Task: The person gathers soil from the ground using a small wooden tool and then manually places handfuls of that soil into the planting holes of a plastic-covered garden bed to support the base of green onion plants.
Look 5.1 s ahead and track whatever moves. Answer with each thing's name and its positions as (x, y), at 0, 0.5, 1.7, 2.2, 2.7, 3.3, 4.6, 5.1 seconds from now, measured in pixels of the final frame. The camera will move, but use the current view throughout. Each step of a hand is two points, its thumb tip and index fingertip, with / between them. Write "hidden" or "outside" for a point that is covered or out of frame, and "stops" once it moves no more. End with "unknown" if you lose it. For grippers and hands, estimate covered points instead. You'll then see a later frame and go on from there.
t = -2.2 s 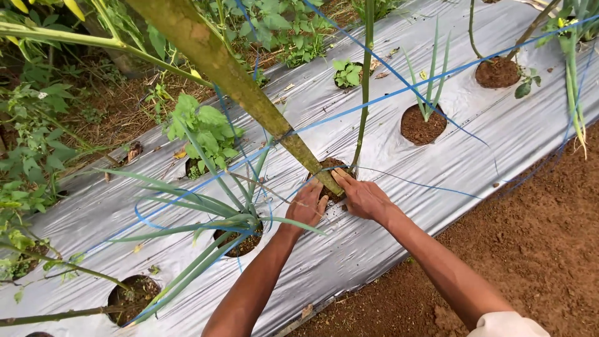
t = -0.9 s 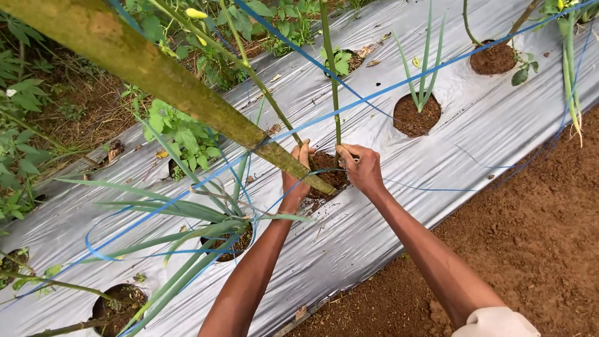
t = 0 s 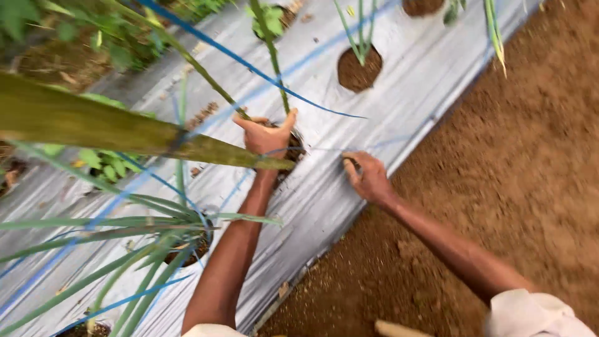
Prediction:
handful of brown soil: hidden (408, 249) (369, 255) (328, 173) (287, 140) (289, 141) (290, 139) (284, 144)
left hand: (293, 114)/(244, 110) (294, 110)/(245, 108) (291, 112)/(271, 130) (261, 115)/(258, 119) (289, 117)/(246, 118) (287, 118)/(246, 122) (282, 120)/(223, 122) (274, 120)/(219, 124)
right hand: (348, 161)/(346, 157) (401, 249)/(415, 242) (377, 244)/(369, 246) (339, 161)/(326, 162) (283, 133)/(285, 133) (281, 147)/(278, 142) (281, 148)/(285, 143) (280, 149)/(289, 142)

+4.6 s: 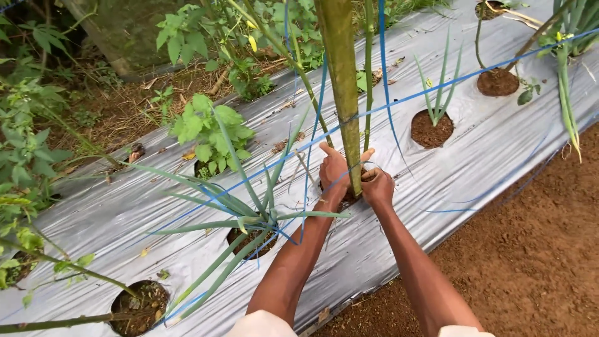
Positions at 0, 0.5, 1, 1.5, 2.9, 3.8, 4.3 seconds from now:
left hand: (374, 153)/(320, 147) (371, 150)/(319, 146) (365, 146)/(323, 144) (360, 148)/(317, 143) (372, 157)/(319, 144) (339, 154)/(319, 140) (345, 154)/(336, 157)
right hand: (358, 181)/(362, 178) (360, 180)/(368, 177) (359, 182)/(361, 176) (367, 195)/(365, 186) (364, 194)/(366, 171) (352, 202)/(360, 197) (365, 162)/(380, 140)

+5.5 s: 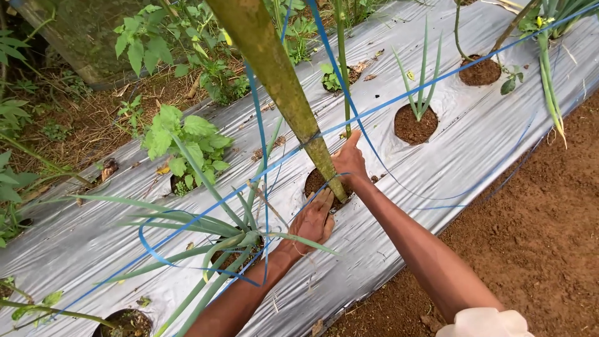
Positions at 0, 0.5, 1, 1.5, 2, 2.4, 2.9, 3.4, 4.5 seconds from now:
left hand: (333, 217)/(335, 193) (335, 218)/(327, 190) (327, 174)/(321, 157) (332, 193)/(329, 177) (329, 179)/(328, 182) (332, 165)/(329, 160) (336, 158)/(339, 156) (341, 154)/(337, 161) (343, 155)/(334, 164)
right hand: (332, 159)/(355, 132) (335, 159)/(356, 132) (332, 158)/(350, 131) (324, 157)/(354, 133) (333, 159)/(355, 134) (327, 155)/(350, 137) (363, 192)/(357, 184) (356, 209)/(347, 193) (354, 193)/(344, 172)

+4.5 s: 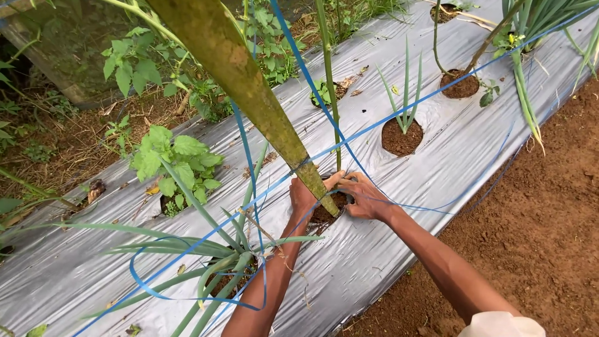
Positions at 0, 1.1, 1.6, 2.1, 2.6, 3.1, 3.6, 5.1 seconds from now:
left hand: (332, 170)/(323, 178) (330, 187)/(316, 176) (322, 193)/(309, 175) (337, 229)/(325, 220) (333, 240)/(323, 222) (346, 257)/(339, 235) outside/(431, 336) outside
right hand: (345, 207)/(334, 186) (336, 203)/(339, 198) (350, 200)/(349, 187) (356, 203)/(352, 198) (343, 213)/(340, 210) (358, 217)/(354, 214) (502, 316)/(505, 310) (476, 331)/(470, 321)

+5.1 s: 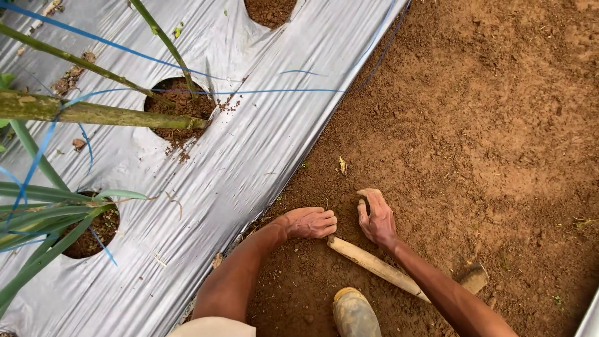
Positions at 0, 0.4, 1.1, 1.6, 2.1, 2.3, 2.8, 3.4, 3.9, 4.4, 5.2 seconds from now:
handful of brown soil: (329, 223) (298, 195) (132, 136) (113, 99) (121, 115) (121, 115) hidden hidden hidden hidden hidden
handful of brown soil: (367, 206) (342, 189) (296, 236) (269, 218) (258, 217) (253, 219) (209, 96) (178, 92) hidden hidden hidden
left hand: (329, 233)/(326, 228) (315, 197)/(302, 190) (172, 121)/(165, 130) (159, 88)/(142, 71) (144, 98)/(139, 106) (153, 105)/(156, 87) (160, 142)/(137, 114) (160, 140)/(132, 98) (165, 120)/(149, 92) (171, 104)/(156, 74) (169, 138)/(150, 110)
right hand: (363, 202)/(358, 195) (337, 185)/(329, 183) (288, 233)/(287, 243) (263, 221)/(264, 230) (255, 225)/(252, 234) (251, 225)/(249, 234) (221, 104)/(199, 88) (166, 103)/(161, 96) (172, 114)/(151, 87) (156, 105)/(166, 104) (205, 106)/(199, 97)

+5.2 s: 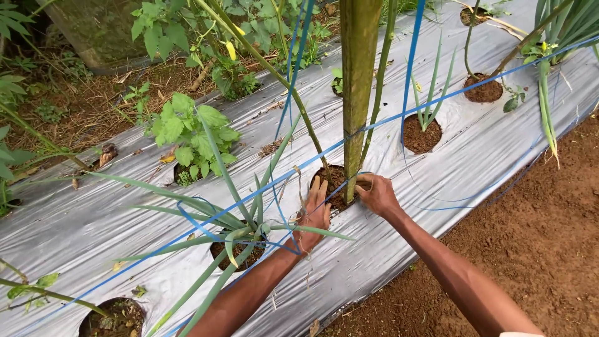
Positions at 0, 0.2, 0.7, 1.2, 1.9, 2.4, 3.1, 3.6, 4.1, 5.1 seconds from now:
left hand: (326, 203)/(327, 180) (337, 218)/(335, 202) (345, 225)/(338, 207) (339, 224)/(333, 193) (332, 233)/(322, 194) (346, 216)/(345, 190) (351, 241)/(354, 218) (352, 239)/(346, 209) (350, 234)/(345, 197) (338, 216)/(335, 192)
right hand: (355, 189)/(352, 181) (356, 194)/(355, 188) (358, 202)/(356, 188) (358, 203)/(357, 191) (360, 203)/(358, 190) (359, 204)/(355, 192) (355, 208)/(354, 204) (360, 204)/(357, 197) (359, 212)/(354, 193) (360, 216)/(354, 194)

